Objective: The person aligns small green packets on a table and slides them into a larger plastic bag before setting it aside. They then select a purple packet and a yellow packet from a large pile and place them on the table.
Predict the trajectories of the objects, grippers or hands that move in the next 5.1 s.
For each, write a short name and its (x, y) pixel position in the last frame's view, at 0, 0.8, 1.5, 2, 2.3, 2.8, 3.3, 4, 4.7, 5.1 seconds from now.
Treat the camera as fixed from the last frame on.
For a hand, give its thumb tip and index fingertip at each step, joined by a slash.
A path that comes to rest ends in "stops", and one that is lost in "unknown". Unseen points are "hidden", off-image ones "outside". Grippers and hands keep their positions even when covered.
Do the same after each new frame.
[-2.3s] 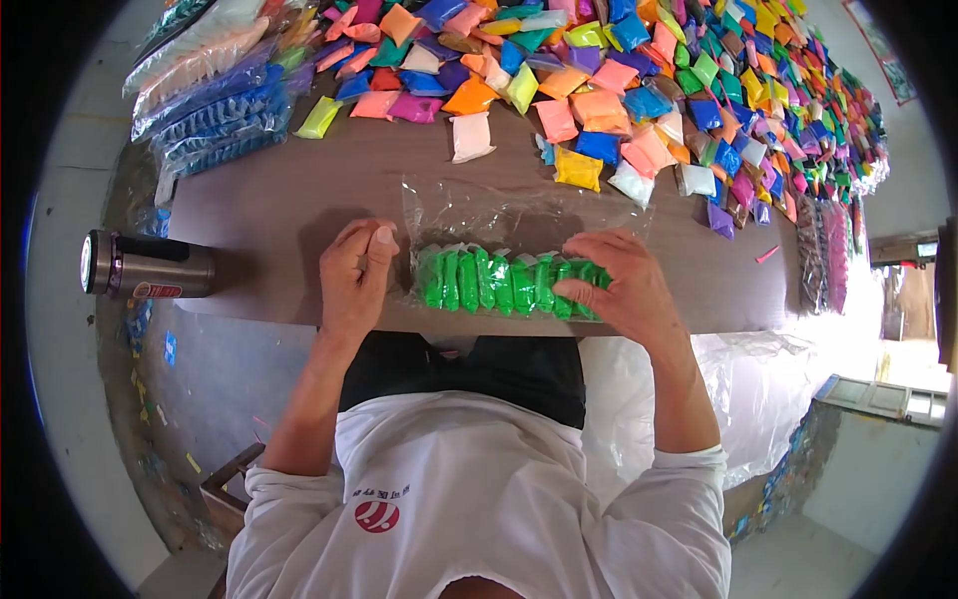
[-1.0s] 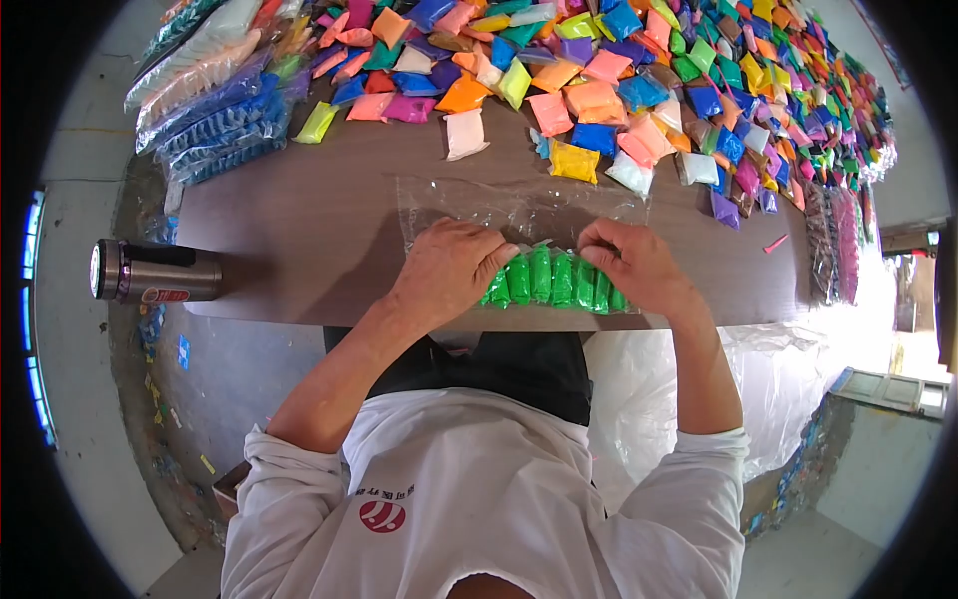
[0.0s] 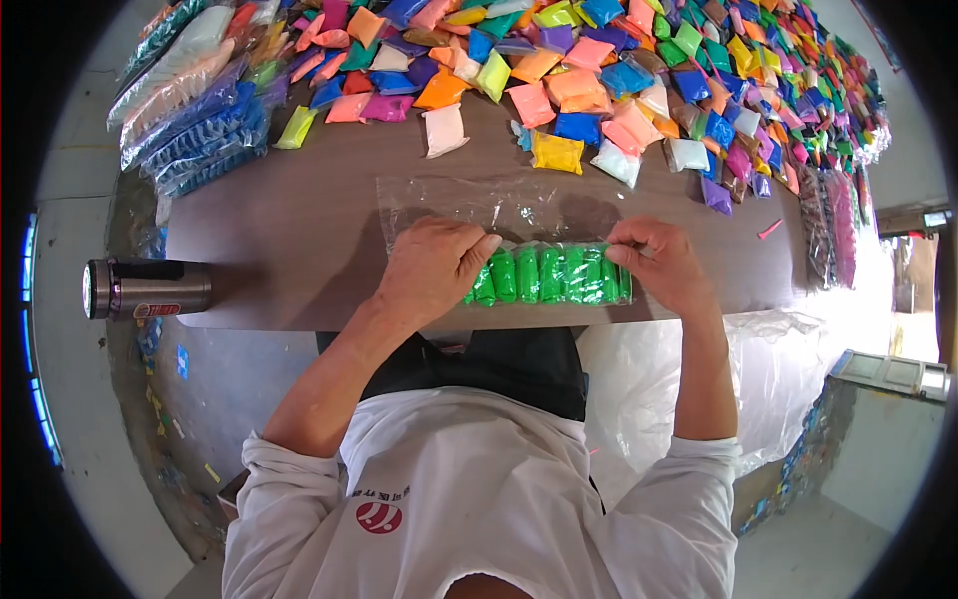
left hand: (497, 242)/(470, 251) (495, 254)/(479, 248) (495, 252)/(477, 253) (490, 245)/(477, 247) (489, 254)/(476, 253) (454, 223)/(449, 217) (378, 190)/(394, 217) (387, 239)/(386, 261) (392, 246)/(384, 267) (390, 247)/(384, 266)
right hand: (612, 254)/(612, 240) (528, 288)/(529, 255) (508, 198)/(515, 194) (512, 260)/(509, 232) (514, 259)/(512, 242) (516, 257)/(518, 241) (520, 258)/(514, 253) (527, 264)/(528, 261) (631, 237)/(643, 235) (651, 247)/(646, 266)

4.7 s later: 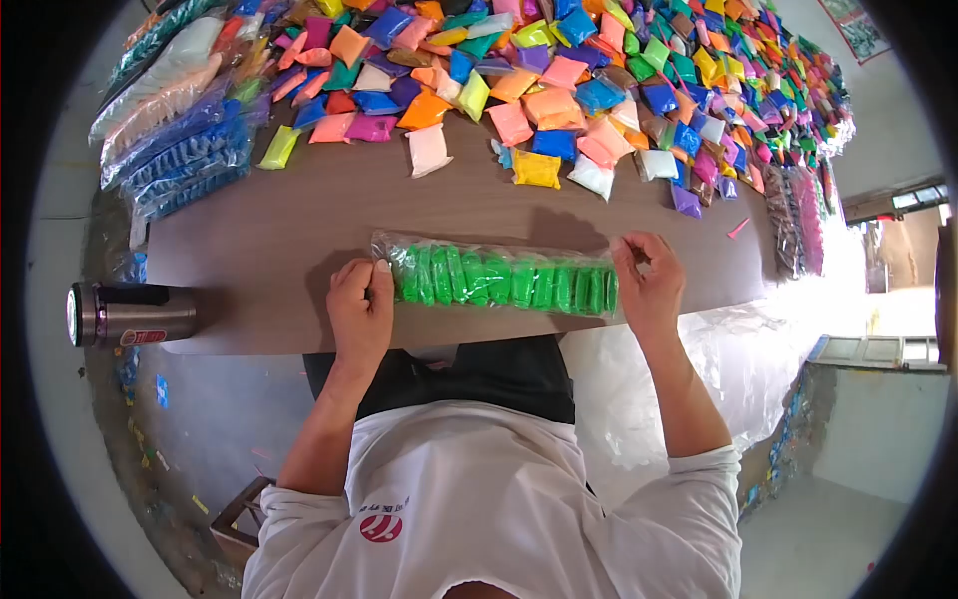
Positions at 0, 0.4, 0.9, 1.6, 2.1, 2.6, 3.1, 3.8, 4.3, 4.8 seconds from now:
clear bag of green packets: (498, 279) (498, 278) (497, 284) (499, 285) (499, 285) (496, 286) (535, 276) (618, 252) (819, 254) (822, 244)
left hand: (383, 265)/(376, 286) (382, 266)/(376, 285) (378, 278)/(375, 287) (383, 280)/(379, 288) (383, 282)/(381, 289) (369, 277)/(373, 289) (363, 276)/(371, 291) (385, 280)/(380, 295) (483, 263)/(467, 282) (490, 253)/(479, 274)
right hand: (611, 245)/(622, 242) (629, 254)/(625, 271) (624, 269)/(627, 277) (617, 284)/(624, 273) (540, 325)/(560, 283) (499, 313)/(491, 285) (543, 284)/(546, 266) (636, 239)/(632, 241) (833, 253)/(821, 253) (829, 238)/(824, 242)

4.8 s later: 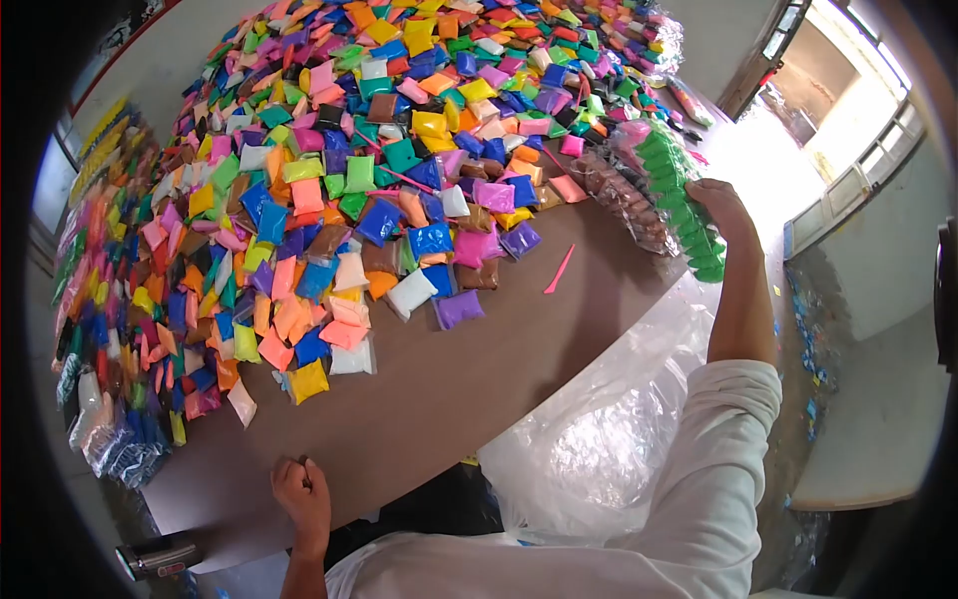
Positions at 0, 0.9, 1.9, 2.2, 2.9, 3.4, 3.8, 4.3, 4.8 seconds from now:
clear bag of green packets: (681, 199) (646, 176) (637, 165) (643, 179) stops
purple packet: (458, 308) (458, 308) (458, 308) (458, 308) (458, 308) (457, 313) (456, 323) (309, 461) (260, 510)
left hand: (308, 464)/(306, 484) (307, 463)/(308, 485) (309, 464)/(309, 484) (313, 466)/(308, 486) (313, 471)/(308, 486) (308, 476)/(305, 490) (309, 475)/(305, 488) (302, 482)/(304, 485) (266, 528)/(275, 514)
right hand: (685, 186)/(685, 193) (647, 171)/(659, 166) (637, 186)/(646, 154) (633, 187)/(647, 163) (508, 269)/(509, 270) (466, 306)/(476, 286) (463, 325)/(477, 308) (312, 468)/(313, 459) (257, 508)/(261, 503)

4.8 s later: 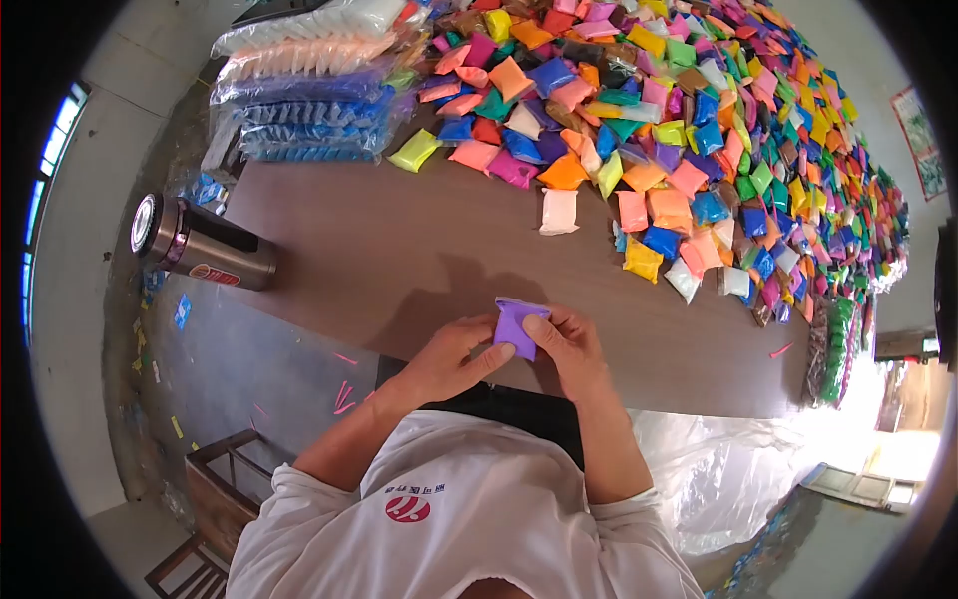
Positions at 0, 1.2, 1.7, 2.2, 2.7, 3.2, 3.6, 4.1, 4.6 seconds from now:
purple packet: (518, 328) (518, 331) (513, 335) (518, 333) (522, 332) (522, 337) (526, 336) (488, 262) (380, 236)
left hand: (512, 353)/(514, 340) (516, 357)/(513, 340) (521, 357)/(521, 337) (520, 360)/(514, 347) (526, 359)/(517, 346) (529, 364)/(515, 345) (525, 368)/(511, 349) (520, 354)/(510, 356) (518, 357)/(510, 356)
right hand: (524, 325)/(524, 322) (516, 332)/(512, 318) (522, 343)/(512, 321) (528, 330)/(512, 316) (527, 335)/(514, 311) (524, 333)/(513, 323) (515, 334)/(511, 338) (478, 263)/(490, 254) (373, 237)/(386, 223)

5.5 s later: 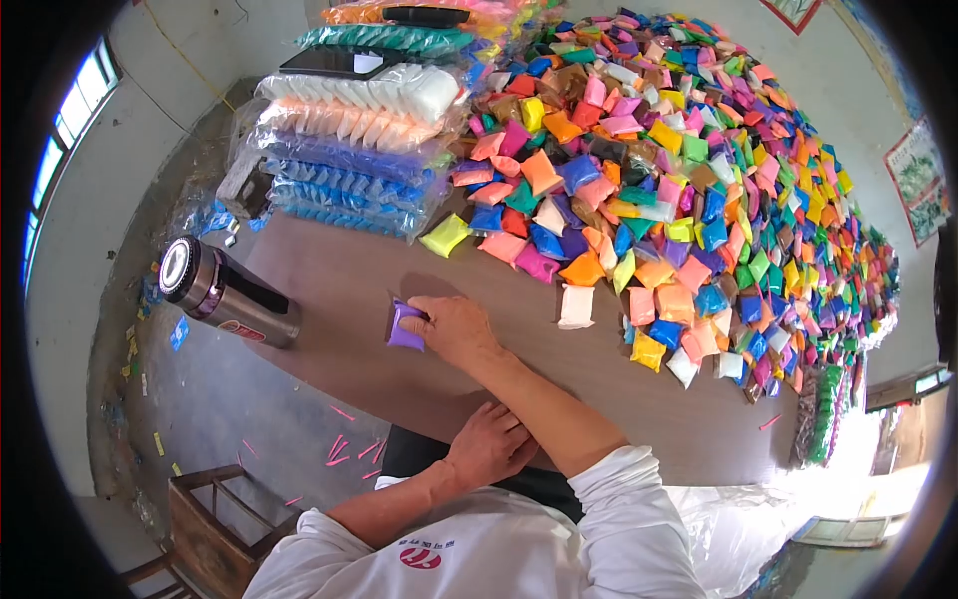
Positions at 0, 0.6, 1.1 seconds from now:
left hand: (527, 443)/(535, 430) (537, 438)/(531, 438) (553, 420)/(532, 431)
right hand: (403, 324)/(414, 312) (461, 333)/(460, 314) (642, 358)/(643, 353)

